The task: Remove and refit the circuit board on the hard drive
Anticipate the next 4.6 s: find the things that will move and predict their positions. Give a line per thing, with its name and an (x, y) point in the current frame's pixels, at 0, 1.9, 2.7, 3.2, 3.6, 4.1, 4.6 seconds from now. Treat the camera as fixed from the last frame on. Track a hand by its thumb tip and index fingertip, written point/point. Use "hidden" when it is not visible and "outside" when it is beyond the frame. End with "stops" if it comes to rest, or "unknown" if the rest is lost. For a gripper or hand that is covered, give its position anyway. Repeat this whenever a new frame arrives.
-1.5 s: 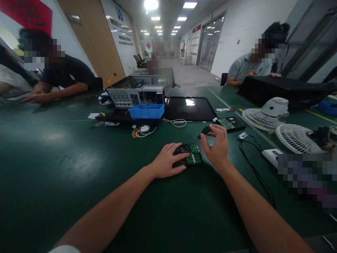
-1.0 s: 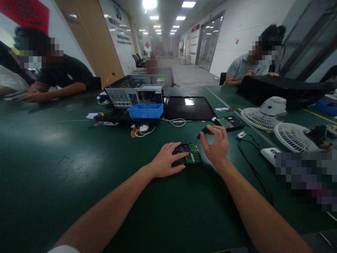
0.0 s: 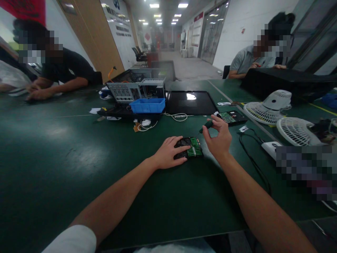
black hard drive: (189, 148) (190, 148) (192, 147) (189, 158) (191, 162) (184, 157) (130, 154)
green circuit board: (194, 147) (195, 147) (198, 147) (201, 150) (202, 152) (194, 147) (140, 144)
screwdriver with dark green handle: (206, 127) (216, 135) hidden hidden (206, 142) (210, 143) (210, 143)
left hand: (185, 160)/(190, 147) (188, 161)/(186, 134) (193, 159)/(186, 133) (184, 140)/(198, 154) (183, 143)/(205, 163) (178, 140)/(198, 154) (124, 144)/(140, 146)
right hand: (204, 128)/(211, 121) (208, 130)/(209, 131) (195, 142)/(198, 142) (196, 145)/(195, 144) (197, 147)/(193, 143) (204, 125)/(197, 136) (202, 132)/(200, 135)

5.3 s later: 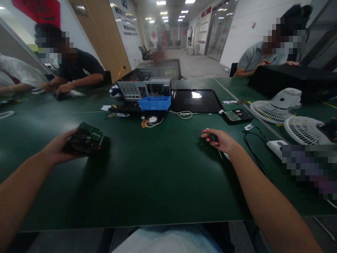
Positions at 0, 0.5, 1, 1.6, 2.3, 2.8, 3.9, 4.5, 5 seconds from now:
black hard drive: (85, 141) (85, 139) (126, 144) (187, 152) (195, 154) (195, 154) (189, 151) stops
green circuit board: (92, 132) (96, 131) (112, 131) (112, 131) (112, 131) (112, 131) (111, 131) (111, 130) (90, 133)
left hand: (83, 132)/(94, 134) (94, 131)/(94, 137) unknown
right hand: (206, 130)/(205, 131) (206, 130)/(205, 131) (206, 130)/(204, 131) (202, 134)/(199, 132) (200, 136)/(205, 141) (199, 137)/(203, 142) (201, 136)/(203, 139) stops

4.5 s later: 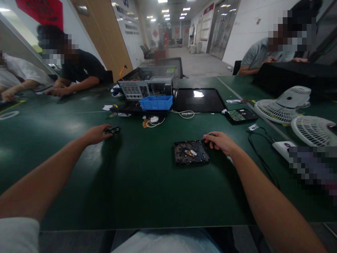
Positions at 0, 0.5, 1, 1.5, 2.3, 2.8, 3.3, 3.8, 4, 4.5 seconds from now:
green circuit board: (112, 131) (92, 133) (102, 133) (112, 136) (112, 149) (122, 146) hidden hidden hidden (158, 128)
left hand: (113, 136)/(112, 127) (97, 131)/(92, 132) (99, 132)/(98, 131) (106, 136)/(109, 134) (110, 148)/(108, 150) (120, 145)/(117, 149) (145, 137)/(144, 135) (176, 133)/(175, 129) (180, 131)/(178, 128) (154, 128)/(154, 126)

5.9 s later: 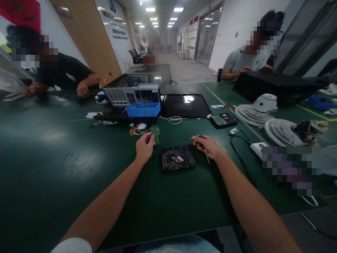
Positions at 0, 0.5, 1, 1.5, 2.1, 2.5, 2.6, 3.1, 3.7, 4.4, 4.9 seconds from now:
green circuit board: (155, 136) (156, 136) (154, 134) (180, 141) (190, 152) stops
left hand: (153, 135)/(154, 133) (155, 136)/(155, 134) (153, 135)/(153, 132) (178, 142)/(174, 133) (188, 169)/(178, 142) (188, 169)/(178, 143) (189, 167)/(179, 142) (190, 175)/(193, 165) (190, 177)/(192, 163) (190, 175)/(192, 159) (156, 140)/(158, 137)
right hand: (192, 137)/(193, 139) (191, 138)/(192, 139) (192, 136)/(191, 137) (189, 140)/(187, 135) (193, 144)/(190, 137) (192, 147)/(189, 141) (192, 146)/(190, 141) (191, 146)/(192, 141) (189, 146)/(191, 142) (188, 144)/(190, 142) (188, 143)/(188, 143)

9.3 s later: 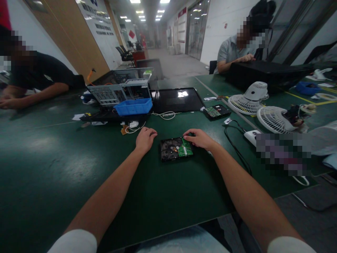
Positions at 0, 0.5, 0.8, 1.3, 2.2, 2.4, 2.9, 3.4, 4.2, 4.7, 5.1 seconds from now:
screwdriver with dark green handle: (191, 135) (191, 135) (192, 135) (191, 135) (194, 130) (189, 133) (190, 134) (189, 134) (217, 116) (260, 138) (230, 131)
tiny metal screw: hidden hidden hidden hidden (165, 129) (180, 136) (178, 135) (177, 136) hidden hidden hidden
left hand: (156, 133)/(157, 134) (155, 133)/(156, 134) (151, 131)/(152, 131) (156, 135)/(156, 134) (165, 129)/(163, 129) (180, 135)/(176, 135) (179, 133)/(176, 134) (179, 133)/(177, 134) (195, 158)/(199, 151) (195, 161)/(197, 155) (195, 160)/(196, 150)
right hand: (184, 137)/(184, 137) (184, 137)/(184, 137) (184, 137)/(184, 137) (184, 137)/(184, 137) (183, 132)/(185, 130) (179, 135)/(178, 133) (178, 136)/(179, 136) (179, 137)/(179, 136) (212, 117)/(212, 118) (258, 142)/(260, 144) (224, 131)/(224, 131)

